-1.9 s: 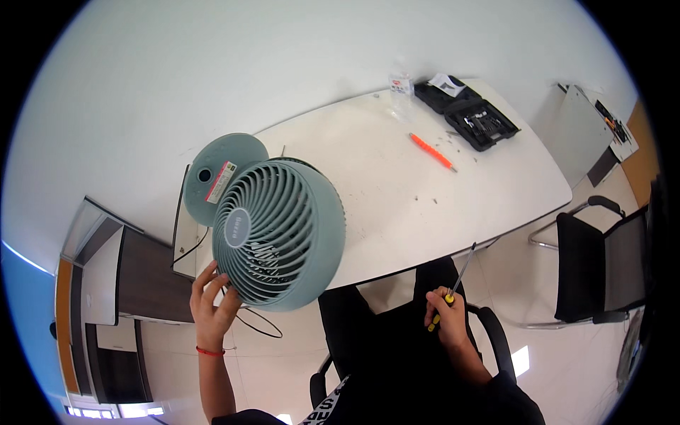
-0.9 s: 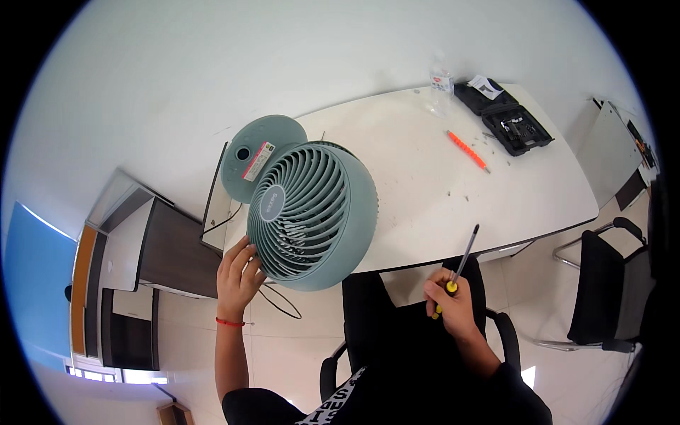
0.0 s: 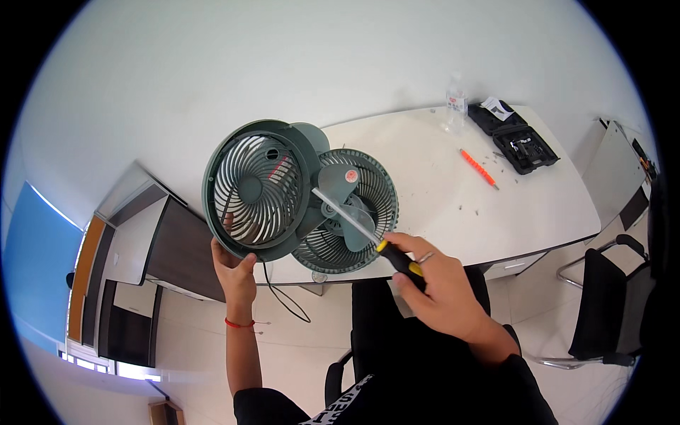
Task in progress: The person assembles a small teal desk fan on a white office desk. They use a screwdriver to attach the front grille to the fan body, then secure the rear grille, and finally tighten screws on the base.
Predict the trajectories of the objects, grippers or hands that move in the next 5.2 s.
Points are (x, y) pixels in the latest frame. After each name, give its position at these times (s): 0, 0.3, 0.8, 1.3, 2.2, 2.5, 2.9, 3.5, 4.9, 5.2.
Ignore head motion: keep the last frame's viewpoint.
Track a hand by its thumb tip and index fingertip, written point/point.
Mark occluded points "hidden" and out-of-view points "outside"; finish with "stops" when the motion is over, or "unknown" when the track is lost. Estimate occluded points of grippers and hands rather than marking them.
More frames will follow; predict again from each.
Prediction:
teal spiral front fan grille: (258, 191) (259, 203) (232, 201) (293, 211) (380, 185) (366, 179) (283, 189) (220, 211) (235, 222) (230, 224)
black and yellow screwdriver: (378, 243) (336, 247) (315, 254) (380, 268) (445, 250) (435, 241) (476, 249) (446, 233) (472, 259) (468, 261)
left hand: (257, 254)/(228, 223) (272, 271)/(226, 241) (277, 277)/(214, 265) (311, 327)/(267, 281) (375, 289)/(331, 249) (361, 281)/(331, 239) (290, 297)/(264, 251) (265, 310)/(195, 265) (215, 329)/(210, 265) (216, 331)/(201, 273)
right hand: (402, 278)/(394, 239) (365, 274)/(353, 245) (339, 277)/(335, 257) (406, 300)/(412, 286) (455, 278)/(467, 269) (449, 272)/(461, 255) (503, 281)/(494, 245) (459, 282)/(449, 238) (462, 302)/(442, 271) (458, 304)/(435, 269)

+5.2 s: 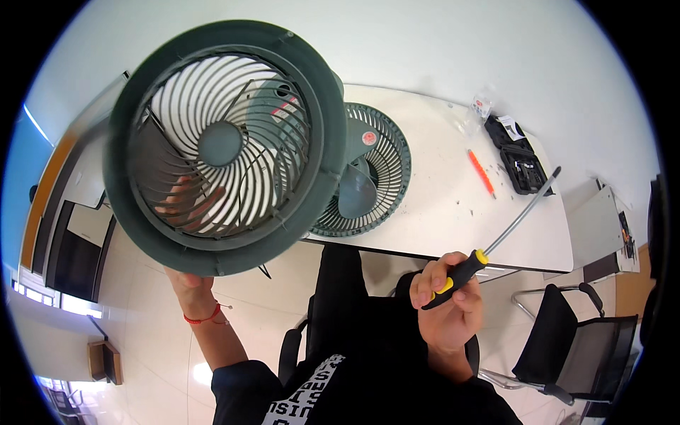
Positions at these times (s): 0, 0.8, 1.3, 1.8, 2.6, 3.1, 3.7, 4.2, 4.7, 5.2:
teal spiral front fan grille: (224, 147) (275, 126) (319, 150) (331, 159) (339, 163) (342, 164) (336, 163) (334, 166) (345, 157) (360, 148)
teal desk fan body with base: (353, 170) (353, 170) (353, 170) (353, 170) (353, 170) (353, 170) (353, 170) (325, 145) (333, 139) (334, 143)
black and yellow screwdriver: (483, 255) (460, 249) (455, 252) (448, 254) (440, 254) (437, 217) (428, 89) (418, 147) (432, 145) (504, 165)
left hand: (180, 277)/(170, 201) (294, 233)/(239, 192) (312, 239)/(302, 199) (321, 240)/(315, 202) (312, 228)/(327, 205) (324, 231)/(292, 162) (281, 175)/(253, 130) (271, 206)/(273, 184) (285, 193)/(280, 179) (297, 205)/(278, 185)
right hand: (464, 295)/(447, 254) (450, 287)/(430, 259) (446, 289)/(430, 257) (437, 290)/(429, 257) (430, 289)/(422, 258) (419, 237)/(420, 229) (407, 111)/(406, 101) (412, 150)/(407, 148) (421, 150)/(416, 149) (499, 182)/(498, 170)

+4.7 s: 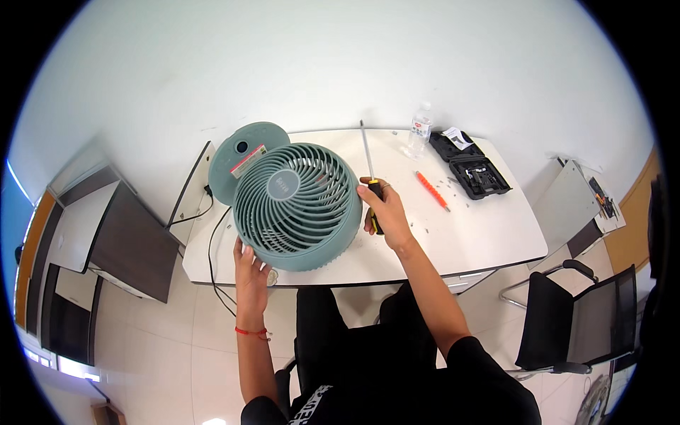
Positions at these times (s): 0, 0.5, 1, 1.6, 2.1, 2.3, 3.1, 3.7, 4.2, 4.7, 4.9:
teal spiral front fan grille: (296, 205) (309, 194) (297, 203) (312, 182) (321, 164) stops
teal desk fan body with base: (283, 191) (285, 195) (276, 197) (287, 192) (296, 183) stops
black and yellow screwdriver: (372, 178) (445, 178) (510, 287) (486, 236) (500, 237) (498, 244) (485, 251) (487, 254) (480, 235) (481, 244) (479, 242)
left hand: (247, 246)/(244, 233) (260, 256)/(243, 239) (273, 274)/(254, 257) (306, 259)/(290, 242) (286, 282)/(274, 260) (287, 291)/(280, 270) (336, 293)/(312, 265) (336, 289)/(317, 264) (336, 292)/(317, 265) stops
right hand: (360, 185)/(360, 185) (442, 195)/(441, 184) (505, 302)/(514, 292) (490, 253)/(494, 243) (505, 251)/(507, 242) (506, 259)/(507, 252) (488, 265)/(491, 261) (491, 265)/(495, 264) (486, 249)/(488, 248) stops

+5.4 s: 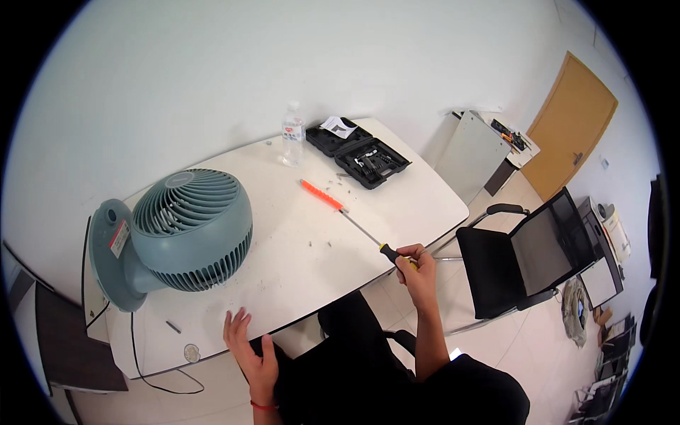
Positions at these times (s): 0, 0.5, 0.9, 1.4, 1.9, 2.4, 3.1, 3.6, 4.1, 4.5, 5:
black and yellow screwdriver: (381, 246) (376, 289) (374, 291) (368, 298) (358, 309) (358, 317) (355, 327) (371, 327) (384, 316) (368, 307) (372, 305)
small silver screw: (339, 210) (315, 255) (312, 253) (297, 264) hidden hidden hidden hidden (312, 335) (283, 334) (289, 331)
left hand: (266, 334)/(250, 315) (305, 265)/(302, 251) (311, 253)/(312, 249) (290, 264)/(294, 254) (280, 283)/(285, 274) (277, 303)/(283, 297) (277, 324)/(281, 317) (292, 333)/(292, 328) (310, 336)/(312, 333) (287, 336)/(281, 318) (275, 349)/(247, 302)
right hand: (398, 259)/(399, 255) (399, 299)/(398, 292) (395, 304)/(393, 297) (389, 310)/(386, 301) (381, 318)/(378, 310) (383, 321)/(378, 313) (381, 334)/(375, 323) (407, 318)/(400, 315) (437, 287)/(444, 275) (408, 294)/(418, 273) (411, 290)/(412, 278)

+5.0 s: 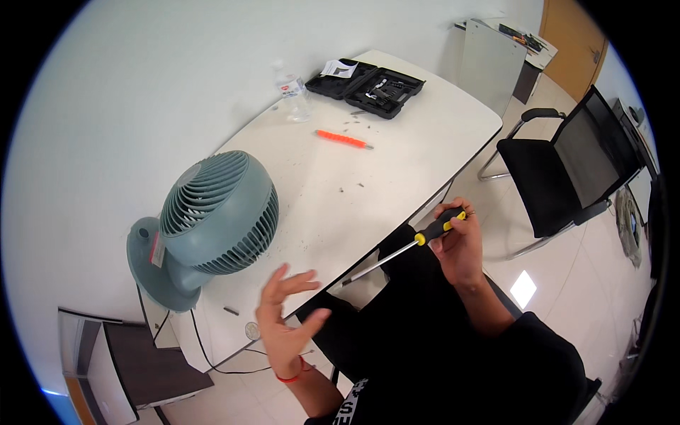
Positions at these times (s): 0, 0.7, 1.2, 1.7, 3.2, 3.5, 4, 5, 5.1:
teal spiral front fan grille: (215, 205) (218, 209) (226, 226) (237, 232) (244, 241) stops
teal desk fan body with base: (205, 237) (206, 240) (208, 252) (217, 259) (222, 265) stops
black and yellow screwdriver: (418, 240) (445, 199) (358, 224) (313, 268) (253, 342) (236, 352) (217, 353) stops
small silver screw: (338, 286) (362, 214) (252, 280) (233, 304) (213, 328) hidden hidden hidden hidden
left hand: (322, 309)/(283, 268) (197, 244)/(177, 227) (239, 278)/(202, 271) (261, 294)/(222, 291) (274, 307)/(240, 310) stops
right hand: (455, 217)/(454, 203) (484, 192)/(483, 177) (407, 208)/(430, 161) (363, 260)/(399, 202) (293, 379)/(297, 403) (265, 389)/(255, 421) (250, 384)/(219, 406) (241, 401)/outside (243, 396)/(217, 421)

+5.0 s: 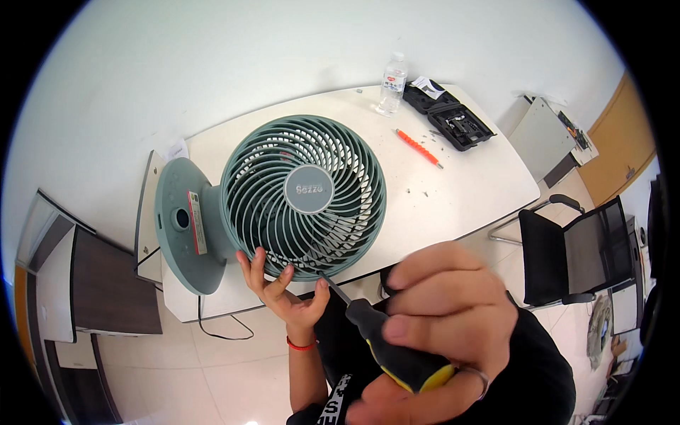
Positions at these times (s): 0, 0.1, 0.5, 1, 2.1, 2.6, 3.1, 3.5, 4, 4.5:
black and yellow screwdriver: (356, 308) (355, 305) (349, 322) (353, 308) (358, 317) (352, 312) (352, 306) (354, 308) (333, 343) (352, 310)
right hand: (350, 374)/(358, 412) (352, 367)/(351, 403) (339, 371)/(344, 395) (357, 384)/(362, 415) (358, 384)/(354, 413) (353, 375)/(347, 415) (374, 384)/(366, 418) (361, 372)/(364, 409) (359, 362)/(362, 376) (370, 361)/(388, 365)

